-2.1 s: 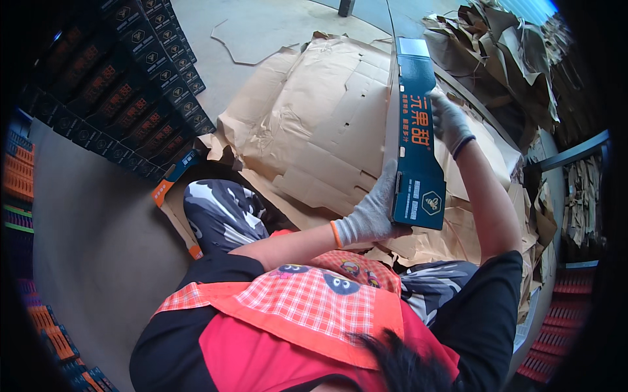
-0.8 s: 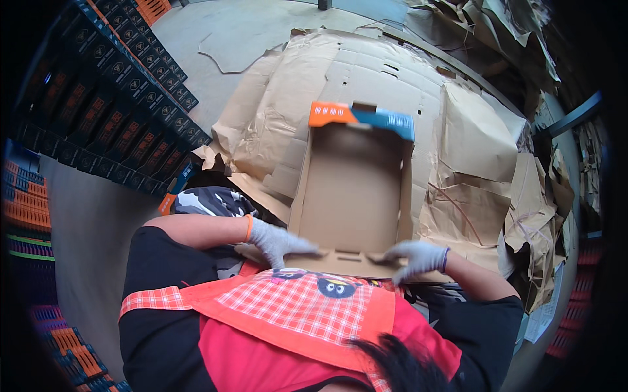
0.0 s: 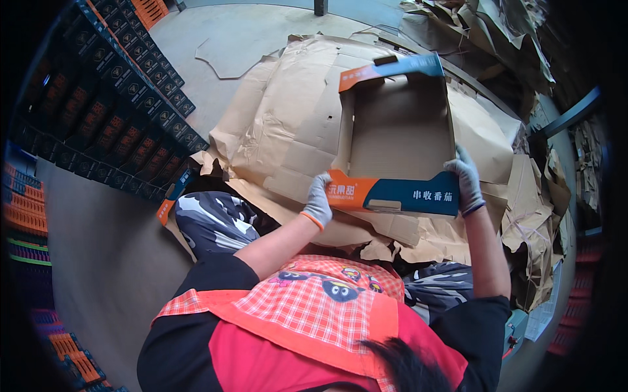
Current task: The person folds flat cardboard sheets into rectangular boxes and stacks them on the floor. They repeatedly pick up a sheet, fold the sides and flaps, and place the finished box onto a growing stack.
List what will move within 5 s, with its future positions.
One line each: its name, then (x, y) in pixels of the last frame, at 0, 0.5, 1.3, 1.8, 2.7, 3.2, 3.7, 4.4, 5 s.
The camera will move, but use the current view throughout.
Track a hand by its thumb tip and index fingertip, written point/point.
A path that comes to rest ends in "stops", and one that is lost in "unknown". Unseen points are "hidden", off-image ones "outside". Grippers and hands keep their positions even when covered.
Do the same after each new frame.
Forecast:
orange and teal cardboard box: (397, 137) (311, 164) (298, 153) (309, 172) (425, 144) (420, 137) (347, 126) (154, 193) (182, 221)
left hand: (328, 177)/(332, 175) (379, 250)/(393, 204) (396, 196)/(372, 143) (315, 116)/(330, 96) (440, 245)/(464, 184) (440, 246)/(439, 178) (279, 163)/(273, 145) (257, 251)/(242, 239) (252, 259)/(249, 254)
right hand: (449, 165)/(444, 140) (391, 103)/(406, 78) (374, 114)/(389, 122) (340, 158)/(329, 123) (448, 186)/(452, 171) (421, 173)/(418, 162) (343, 185)/(351, 148) (209, 206)/(182, 186) (228, 251)/(215, 240)

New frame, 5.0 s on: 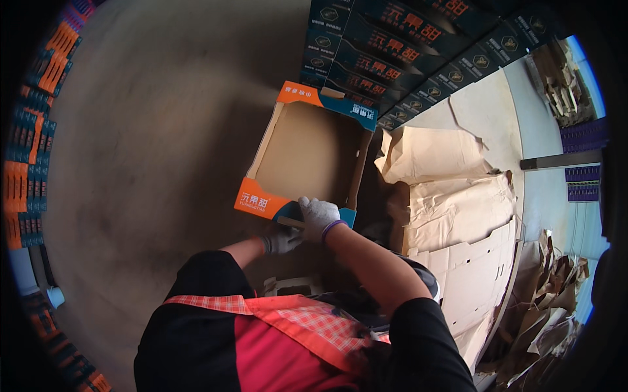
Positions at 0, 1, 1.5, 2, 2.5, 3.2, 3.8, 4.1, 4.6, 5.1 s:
orange and teal cardboard box: (309, 157) (335, 151) stops
orange and teal cardboard box: (471, 284) (471, 284) (462, 288) (461, 293) (457, 305) (425, 336) (456, 304) (485, 331) (475, 321) (480, 302)
left hand: (298, 242)/(299, 232) (457, 238)/(449, 233) (454, 232)/(447, 208) (426, 249)/(431, 229) (413, 238)/(424, 248) (337, 329)/(347, 313) (430, 261)/(432, 240) (419, 289)/(420, 294) (422, 360)/(463, 350) (448, 354)/(474, 333)
right hand: (304, 230)/(305, 205) (455, 252)/(456, 244) (431, 328)/(424, 334) (424, 319)/(430, 318) (414, 345)/(424, 338) (345, 370)/(349, 355) (431, 326)/(436, 318) (461, 362)/(485, 353) (492, 340)/(499, 340) (482, 345)/(480, 348)

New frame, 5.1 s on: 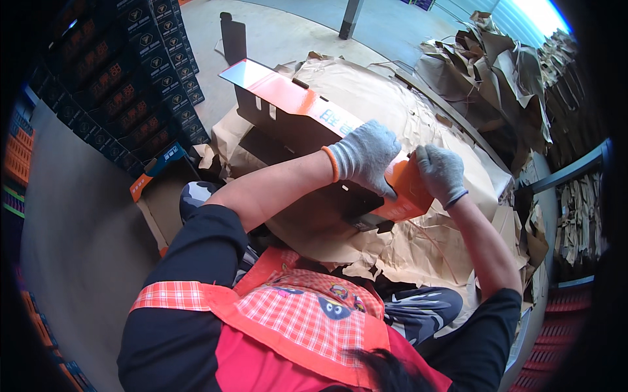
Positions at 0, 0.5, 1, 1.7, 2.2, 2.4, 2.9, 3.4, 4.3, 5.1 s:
orange and teal cardboard box: (314, 137) (305, 156) (343, 150) (419, 160) (406, 154) (400, 146) (352, 173) (361, 163) (360, 169) (316, 168)
left hand: (390, 196)/(385, 155) (362, 128)/(360, 105) (317, 232)/(332, 168) (408, 259)/(413, 183) (396, 237)/(389, 176) (390, 235)/(371, 175) (306, 165)/(326, 152) (329, 159)/(321, 151) (307, 172)/(306, 156) (360, 254)/(369, 217)
right hand: (415, 151)/(423, 154) (358, 172)/(359, 138) (384, 195)/(382, 199) (412, 209)/(425, 207) (409, 135)/(413, 120) (406, 114)/(403, 115) (396, 190)/(395, 187) (392, 192)/(397, 183) (388, 205)/(399, 192) (395, 128)/(406, 112)

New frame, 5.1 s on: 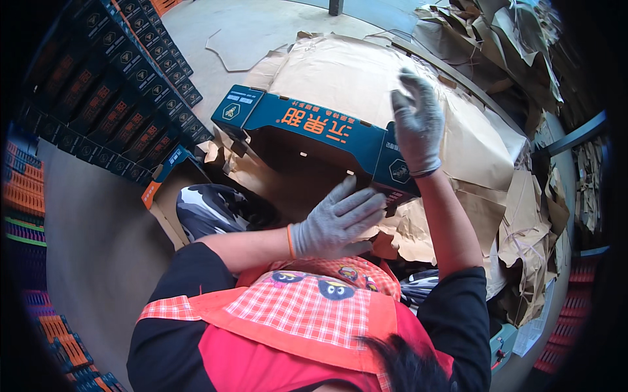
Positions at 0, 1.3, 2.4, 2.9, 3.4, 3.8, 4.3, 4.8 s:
orange and teal cardboard box: (309, 152) (354, 117) (388, 118) (307, 129) (190, 132) (164, 207) (181, 200) (174, 182)
left hand: (370, 236)/(374, 196) (287, 243)/(286, 167) (409, 224)/(401, 160) (233, 173)/(227, 152) (246, 239)/(227, 225) (246, 246)/(241, 242) (226, 262)/(227, 258) (247, 147)/(229, 159)
right hand: (388, 98)/(398, 78) (419, 121)/(412, 113) (364, 144)/(364, 137) (313, 201)/(318, 157) (252, 158)/(227, 116) (208, 241)/(187, 223) (218, 239)/(201, 223) (350, 159)/(368, 143)

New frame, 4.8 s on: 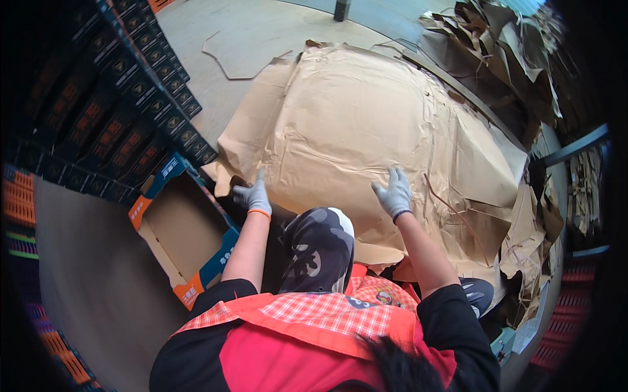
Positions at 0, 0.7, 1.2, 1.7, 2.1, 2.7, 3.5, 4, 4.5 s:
large brown wrapping paper: (348, 137) (393, 114) (404, 52) (530, 125) (562, 223) (525, 229) (517, 275) stops
crumpled brown paper piece: (486, 171) (486, 171) (486, 171) (486, 171) (486, 171) (486, 171) (492, 203) (520, 219) (503, 199)
left hand: (259, 170)/(238, 180) (317, 105)/(310, 104) (467, 150)/(472, 102) (358, 171)/(360, 158) (336, 188)/(339, 176) (381, 250)/(387, 236) (366, 287)/(371, 275) (342, 291)/(340, 277) (360, 245)/(364, 232)
right hand: (372, 186)/(388, 169) (353, 145)/(370, 92) (440, 124)/(437, 112) (591, 187)/(590, 180) unknown

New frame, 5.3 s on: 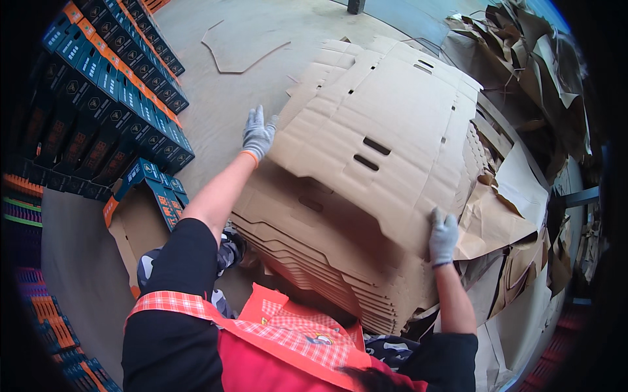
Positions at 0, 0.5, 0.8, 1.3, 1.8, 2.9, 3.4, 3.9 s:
tan paper sheet: (491, 216) (491, 216) (491, 216) (491, 216) (492, 228) (488, 285) (494, 282) (494, 282)
flat die-cut cardboard sheet: (383, 132) (335, 167) (368, 199) (397, 206) (394, 205) (388, 205) (404, 214) (401, 210)
stack of flat cardboard sheets: (329, 240) (437, 200) (376, 225) (384, 235) stops
left hand: (279, 120)/(259, 107) (266, 133)/(278, 147) (310, 158)/(296, 155) (333, 200)/(321, 169) (315, 187)/(299, 174) (301, 180)/(299, 184) (343, 184)/(334, 172) (339, 190)/(316, 173)
right hand: (435, 209)/(442, 224) (408, 237)/(416, 242) (412, 265)/(435, 258) (447, 272)/(442, 275) (474, 229)/(483, 218) (451, 287)/(456, 272) (435, 238)/(443, 229) (450, 260)/(459, 256)

